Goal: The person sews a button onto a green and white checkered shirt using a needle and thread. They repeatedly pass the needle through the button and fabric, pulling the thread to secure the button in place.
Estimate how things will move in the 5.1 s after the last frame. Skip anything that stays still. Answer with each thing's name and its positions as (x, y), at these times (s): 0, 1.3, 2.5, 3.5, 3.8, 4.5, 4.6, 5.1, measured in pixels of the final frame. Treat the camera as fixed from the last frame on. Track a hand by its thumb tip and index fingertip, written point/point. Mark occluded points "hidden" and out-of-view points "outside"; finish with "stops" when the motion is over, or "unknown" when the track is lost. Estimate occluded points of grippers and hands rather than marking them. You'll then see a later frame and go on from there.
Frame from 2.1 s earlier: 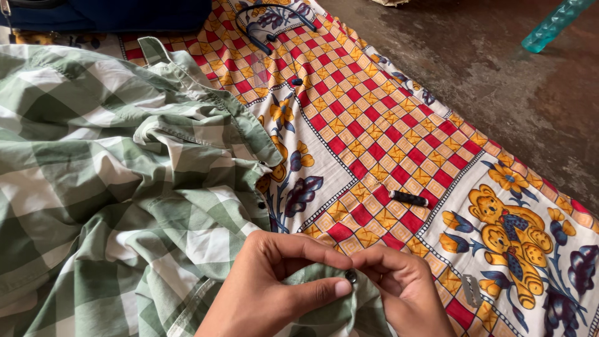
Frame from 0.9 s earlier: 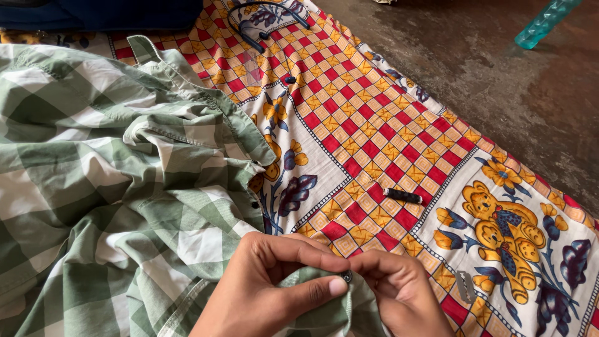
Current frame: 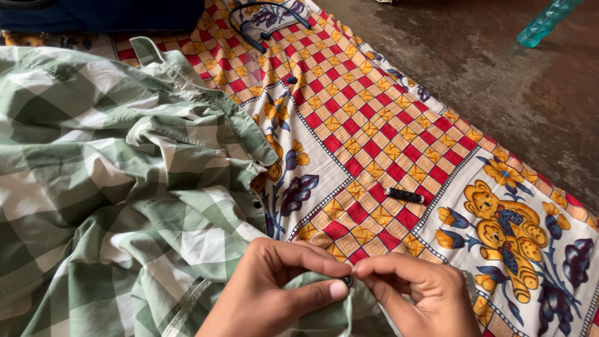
green and white checkered shirt: (141, 192) (146, 192) (161, 187) (145, 207) (137, 208) (139, 207) (137, 208) (143, 203)
small black button: (347, 280) (337, 283) hidden hidden (303, 252) (312, 253) (313, 253) (320, 254)
left hand: (341, 291)/(345, 276) (332, 291)/(333, 273) (333, 294)/(336, 276) (314, 254)/(305, 235) (297, 254)/(294, 241) (289, 251)/(296, 239) (288, 246)/(294, 234) (316, 261)/(308, 238)
right hand: (369, 281)/(360, 272) (353, 294)/(358, 267) (343, 291)/(340, 274) (323, 258)/(328, 256) (315, 268)/(321, 265) (399, 234)/(392, 226) (432, 232)/(429, 224) (387, 260)/(377, 250)

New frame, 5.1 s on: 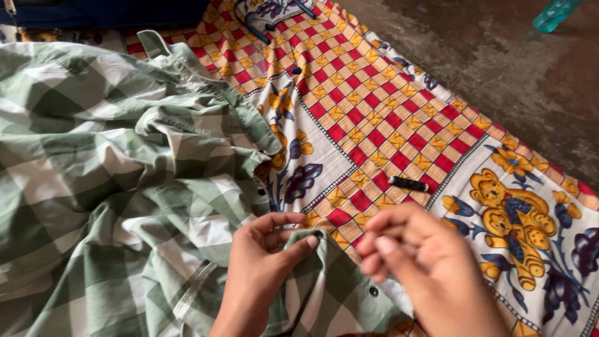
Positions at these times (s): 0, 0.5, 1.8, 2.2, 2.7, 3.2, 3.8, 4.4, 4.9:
small black button: (318, 235) (333, 241) hidden hidden hidden hidden hidden hidden hidden
sewing needle with thread: hidden (342, 238) hidden hidden hidden (327, 249) hidden hidden (332, 246)
left hand: (314, 241)/(307, 220) (321, 247)/(319, 214) (319, 247)/(321, 232) (322, 248)/(325, 237) (309, 248)/(311, 231) (315, 261)/(317, 258) (307, 262)/(310, 257) (314, 264)/(320, 257) (318, 243)/(313, 220)
right hand: (382, 239)/(373, 229) (355, 240)/(353, 234) (335, 246)/(341, 249) (346, 242)/(345, 254) (324, 258)/(319, 239) (332, 259)/(353, 264) (316, 255)/(312, 243) (320, 259)/(315, 246) (335, 262)/(336, 236)

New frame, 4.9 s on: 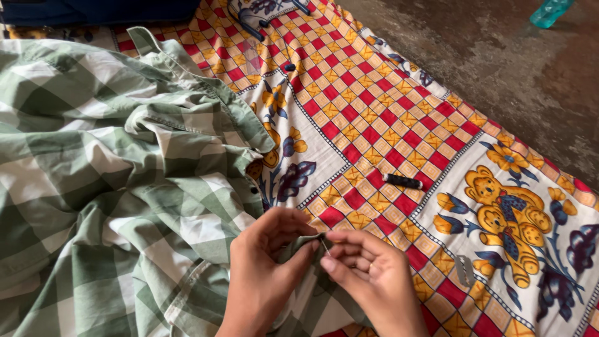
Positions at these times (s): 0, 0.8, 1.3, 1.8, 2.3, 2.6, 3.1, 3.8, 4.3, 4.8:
green and white checkered shirt: (141, 183) (137, 183) (131, 188) (130, 186) (130, 188) (132, 188) (132, 189) (137, 187) stops
small black button: hidden hidden (326, 245) (331, 252) (332, 261) (334, 259) (332, 256) (336, 266) (344, 294) (347, 304)
sewing needle with thread: (326, 247) (328, 234) (334, 226) (366, 184) (373, 167) (362, 191) (338, 245) (339, 236) hidden hidden
left hand: (311, 245)/(306, 222) (318, 250)/(311, 208) (315, 246)/(308, 207) (314, 255)/(303, 226) (316, 263)/(308, 231) (318, 261)/(307, 232) (316, 256)/(306, 227) (321, 268)/(313, 238) (324, 296)/(324, 263) (326, 306)/(318, 273)
right hand: (329, 263)/(330, 237) (345, 244)/(339, 239) (350, 227)/(343, 225) (390, 187)/(377, 185) (390, 155)/(387, 157) (349, 186)/(339, 173) (344, 239)/(342, 250) (332, 231)/(338, 233) (353, 206)/(361, 203) (349, 198)/(355, 195)

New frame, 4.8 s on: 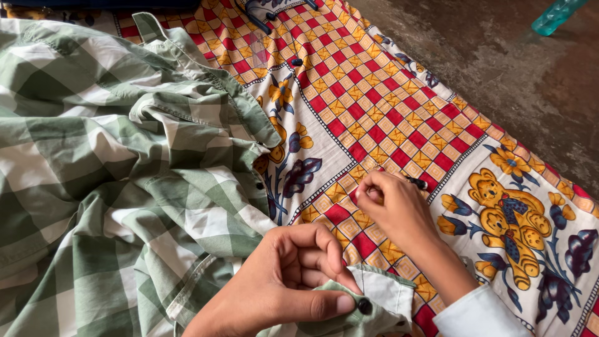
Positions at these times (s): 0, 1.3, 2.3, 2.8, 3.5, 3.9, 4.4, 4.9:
green and white checkered shirt: (147, 176) (152, 173) (152, 168) (152, 169) (155, 171) (156, 169) (162, 168) (165, 168)
small black button: (364, 306) (346, 282) (351, 274) (348, 270) (350, 271) (336, 280) (340, 280) (353, 280)
sewing needle with thread: hidden hidden (354, 265) (355, 269) hidden hidden (340, 279) (347, 274)
left hand: (342, 308)/(334, 273) (336, 296)/(338, 245) (340, 285)/(346, 264) (338, 279)/(342, 262) (341, 278)/(347, 267) (330, 287)/(330, 278) (333, 284)/(337, 277) (346, 288)/(349, 276)
right hand: (358, 195)/(364, 193) (365, 197)/(386, 203) (367, 270)/(356, 257) (372, 284)/(358, 280) (365, 290)/(352, 274) (343, 293)/(339, 284) (341, 287)/(345, 268) (365, 283)/(362, 264)

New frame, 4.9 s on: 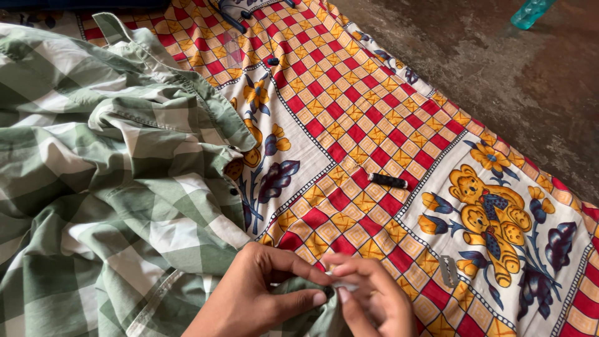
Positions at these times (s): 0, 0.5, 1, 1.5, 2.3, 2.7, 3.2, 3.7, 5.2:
green and white checkered shirt: (118, 181) (121, 185) (117, 182) (118, 180) (107, 177) (105, 179) (102, 182) (99, 188) (92, 188)
small black button: (328, 291) (320, 277) (313, 265) hidden hidden hidden (289, 242) (290, 240) hidden
sewing needle with thread: (326, 282) (332, 276) (339, 269) (370, 242) (448, 172) (424, 239) (328, 265) (298, 248) hidden
left hand: (320, 301)/(324, 286) (308, 286)/(312, 268) (307, 272)/(307, 261) (299, 271)/(301, 259) (277, 245)/(275, 232) (280, 246)/(273, 237) (285, 249)/(284, 228) (284, 246)/(281, 220) (283, 243)/(283, 231)
right hand: (343, 292)/(340, 272) (323, 280)/(329, 275) (348, 272)/(351, 244) (355, 258)/(363, 253) (449, 198)/(412, 190) (435, 265)/(414, 251) (350, 271)/(344, 259) (311, 259)/(307, 242) (303, 244)/(303, 229)

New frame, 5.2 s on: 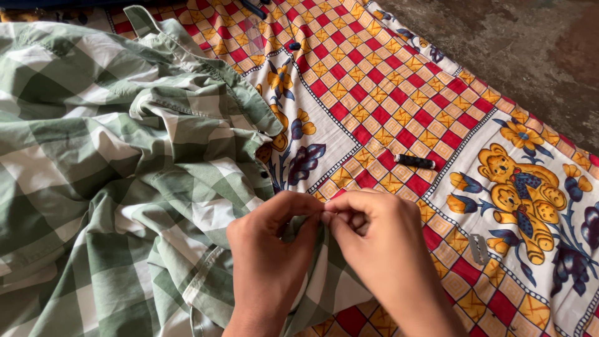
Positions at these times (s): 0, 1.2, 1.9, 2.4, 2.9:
small black button: hidden (329, 216) (346, 232) (333, 231) (333, 235)
sewing needle with thread: hidden (337, 198) (342, 221) (346, 235) (346, 237)
left hand: (313, 217)/(313, 206) (322, 224)/(315, 195) (327, 240)/(330, 210) (324, 239)/(329, 231) (330, 244)/(330, 235)
right hand: (331, 219)/(329, 206) (357, 188)/(346, 192) (386, 158)/(385, 155) (356, 242)/(347, 232) (354, 246)/(345, 234)

